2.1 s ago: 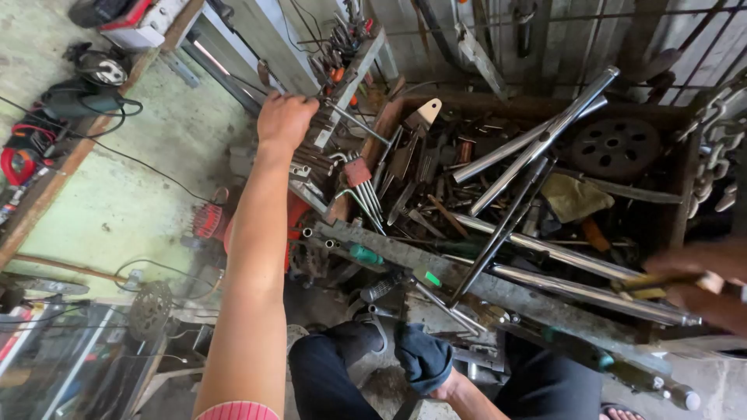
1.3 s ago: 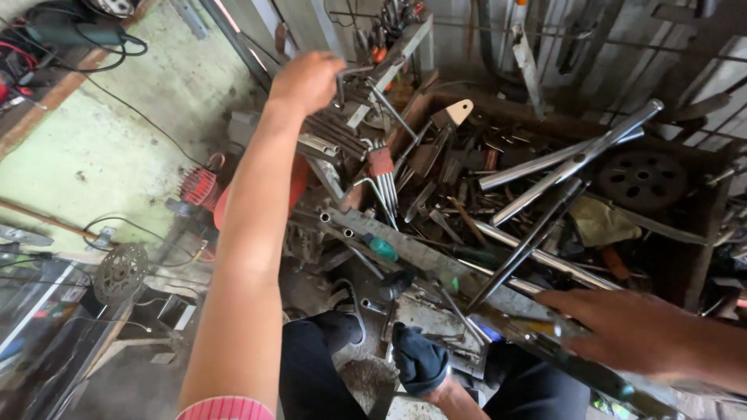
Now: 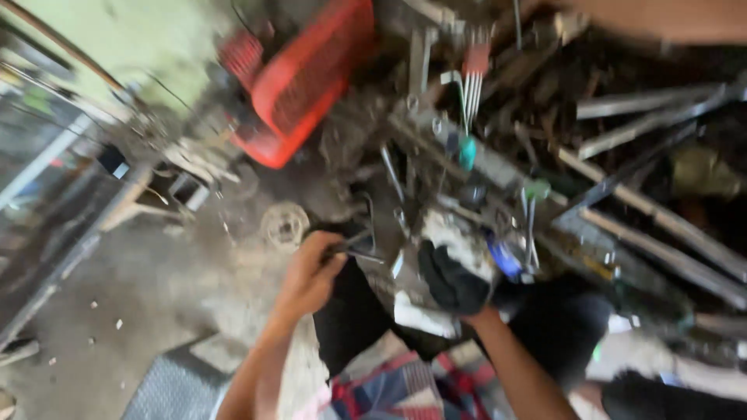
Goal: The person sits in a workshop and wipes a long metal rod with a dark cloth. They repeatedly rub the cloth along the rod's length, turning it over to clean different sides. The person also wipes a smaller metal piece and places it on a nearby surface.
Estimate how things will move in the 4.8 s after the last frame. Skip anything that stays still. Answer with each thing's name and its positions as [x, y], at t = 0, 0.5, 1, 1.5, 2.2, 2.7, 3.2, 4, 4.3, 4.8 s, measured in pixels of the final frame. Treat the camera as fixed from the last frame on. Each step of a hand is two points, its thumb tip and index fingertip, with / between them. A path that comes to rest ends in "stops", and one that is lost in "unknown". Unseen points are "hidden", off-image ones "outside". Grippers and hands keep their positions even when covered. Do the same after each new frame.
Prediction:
metal T-handle socket wrench: [348, 247] [402, 286] [412, 286] [402, 278] [388, 268] [362, 271] [374, 259] [414, 273] hidden hidden
dark blue cloth: [451, 280] [415, 303] [417, 304] [412, 307] [428, 315] [430, 319] [417, 295] [446, 261] [429, 262] [436, 274]
left hand: [342, 257]/[339, 242] [405, 291]/[405, 285] [394, 312]/[399, 294] [414, 273]/[405, 269] [358, 245]/[385, 251] [329, 255]/[354, 269] [356, 252]/[377, 264] [423, 274]/[420, 285] [425, 280]/[422, 288] [427, 282]/[429, 284]
right hand: [449, 267]/[431, 254] [407, 298]/[407, 284] [423, 298]/[416, 280] [409, 299]/[405, 292] [437, 303]/[437, 306] [440, 303]/[439, 318] [414, 293]/[414, 291] [439, 302]/[437, 290] [438, 283]/[433, 270] [443, 266]/[445, 255]

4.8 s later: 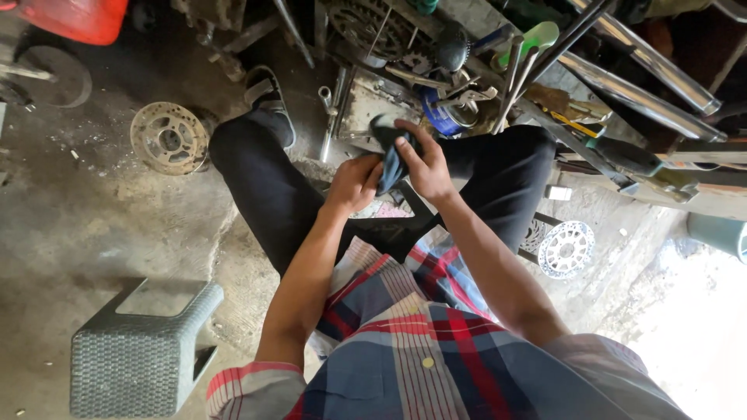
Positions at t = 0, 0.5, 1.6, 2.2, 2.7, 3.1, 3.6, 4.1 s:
metal T-handle socket wrench: hidden hidden [367, 132] [378, 145] [387, 144] [389, 148] [392, 151] [394, 157]
dark blue cloth: [391, 152] [417, 155] [426, 157] [419, 144] [415, 155] [420, 153] [419, 155] [431, 149]
left hand: [383, 164]/[383, 164] [385, 174]/[394, 159] [360, 141]/[364, 137] [374, 150]/[373, 140] [384, 151]/[385, 143] [389, 152]/[384, 149] [388, 152]/[384, 152] [397, 161]/[391, 158]
right hand: [398, 141]/[397, 125] [457, 121]/[423, 121] [459, 133]/[454, 127] [415, 151]/[418, 125] [421, 133]/[424, 127] [422, 137]/[433, 130] [426, 143]/[432, 136] [431, 148]/[440, 137]

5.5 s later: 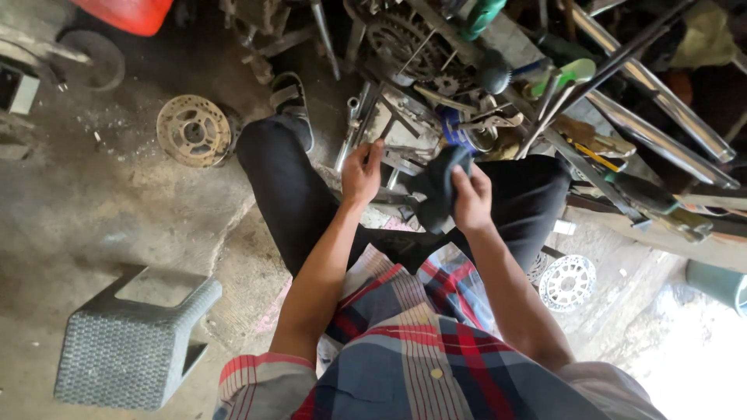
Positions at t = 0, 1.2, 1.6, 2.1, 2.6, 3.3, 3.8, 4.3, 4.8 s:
metal T-handle socket wrench: [383, 135] [407, 166] [409, 168] [414, 172] [404, 152] [409, 164] [405, 164] [409, 164] [413, 170]
dark blue cloth: [439, 187] [442, 149] [446, 144] [454, 162] [467, 163] [433, 192] [432, 199] [446, 156] [442, 196]
left hand: [380, 143]/[383, 160] [401, 163]/[396, 186] [405, 165]/[395, 187] [412, 166]/[400, 189] [398, 151]/[384, 179] [407, 164]/[385, 181] [404, 159]/[393, 170] [414, 184]/[403, 179] [409, 171]/[411, 171]
right hand: [457, 169]/[450, 166] [447, 134]/[448, 128] [450, 133]/[451, 126] [491, 136]/[471, 127] [486, 169]/[477, 137] [456, 159]/[434, 163] [445, 162]/[422, 167] [439, 152]/[444, 151] [457, 157]/[440, 165]

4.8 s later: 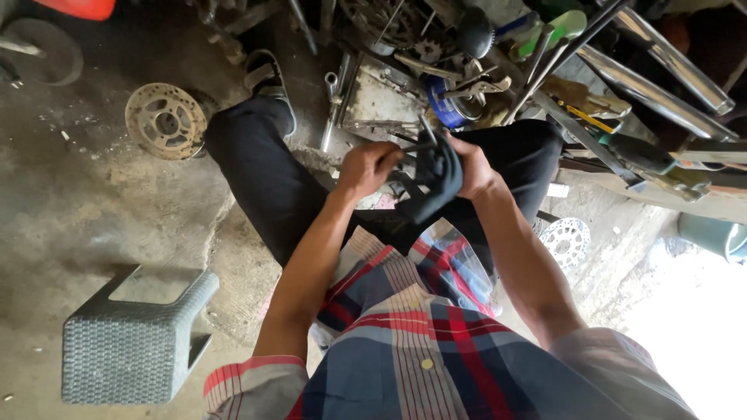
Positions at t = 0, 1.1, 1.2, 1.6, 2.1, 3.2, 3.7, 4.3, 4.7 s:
metal T-handle socket wrench: [404, 150] [407, 147] [405, 152] [420, 160] [381, 144] [400, 145] [401, 142] [401, 138] [409, 157]
dark blue cloth: [435, 175] [440, 145] [435, 146] [417, 174] [391, 194] [444, 144] [440, 161] [432, 155] [433, 138]
left hand: [399, 152]/[401, 151] [404, 153]/[396, 157] [401, 155]/[395, 157] [416, 154]/[428, 159] [394, 122]/[380, 124] [411, 147]/[397, 158] [422, 154]/[404, 158] [403, 139]/[396, 148] [419, 161]/[400, 169]
right hand: [449, 133]/[431, 143] [435, 145]/[445, 153] [430, 150]/[439, 154] [418, 160]/[421, 152] [393, 208]/[401, 200] [452, 151]/[436, 148] [446, 134]/[439, 148] [437, 135]/[424, 143] [438, 120]/[428, 132]

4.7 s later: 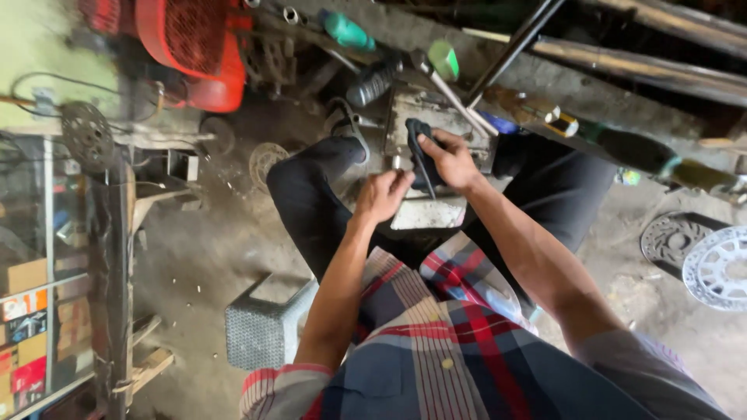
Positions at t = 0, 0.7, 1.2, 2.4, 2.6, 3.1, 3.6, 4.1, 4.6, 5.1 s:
metal T-handle socket wrench: [406, 175] [374, 168] [379, 187] [369, 155] [392, 152] [359, 139] [396, 154] [373, 149] [390, 170] [374, 187]
dark blue cloth: [424, 154] [412, 150] [433, 162] [426, 159] [423, 172] [426, 180] [416, 163] [421, 166] [420, 134] [443, 124]
left hand: [412, 178]/[403, 187] [403, 167]/[388, 176] [414, 182]/[399, 179] [378, 148]/[374, 160] [390, 155]/[390, 150] [363, 140]/[369, 139] [401, 162]/[401, 160] [368, 165]/[367, 170] [382, 181]/[375, 181] [369, 190]/[358, 199]
right hand: [421, 137]/[420, 149] [410, 161]/[413, 153] [426, 135]/[423, 139] [430, 133]/[421, 140] [426, 137]/[408, 142] [430, 144]/[415, 153] [412, 138]/[407, 140] [423, 127]/[417, 138] [416, 137]/[424, 130] [438, 119]/[441, 111]

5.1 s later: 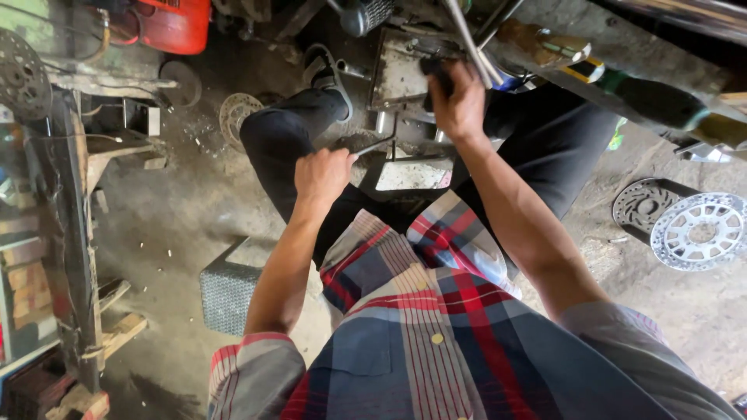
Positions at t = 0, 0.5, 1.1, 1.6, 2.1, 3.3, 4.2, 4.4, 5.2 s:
metal T-handle socket wrench: [360, 152] [369, 147] [359, 143] [368, 142] [376, 150] [365, 141] [387, 149] [393, 143] [398, 137]
dark blue cloth: [435, 82] [414, 125] [415, 128] [415, 127] [414, 132] [425, 113] [398, 121] [423, 118] [416, 143]
left hand: [354, 155]/[342, 165] [352, 158]/[354, 165] [352, 159]/[361, 166] [360, 158]/[368, 168] [362, 168]/[371, 177] [356, 161]/[366, 166] [383, 162]/[384, 149] [389, 167]/[389, 153] [392, 162]/[395, 149]
right hand: [430, 77]/[434, 67] [411, 106]/[405, 102] [428, 93]/[410, 104] [424, 96]/[414, 110] [419, 105]/[410, 112] [431, 88]/[423, 91] [398, 123]/[400, 111] [422, 99]/[430, 88] [416, 107]/[409, 118]

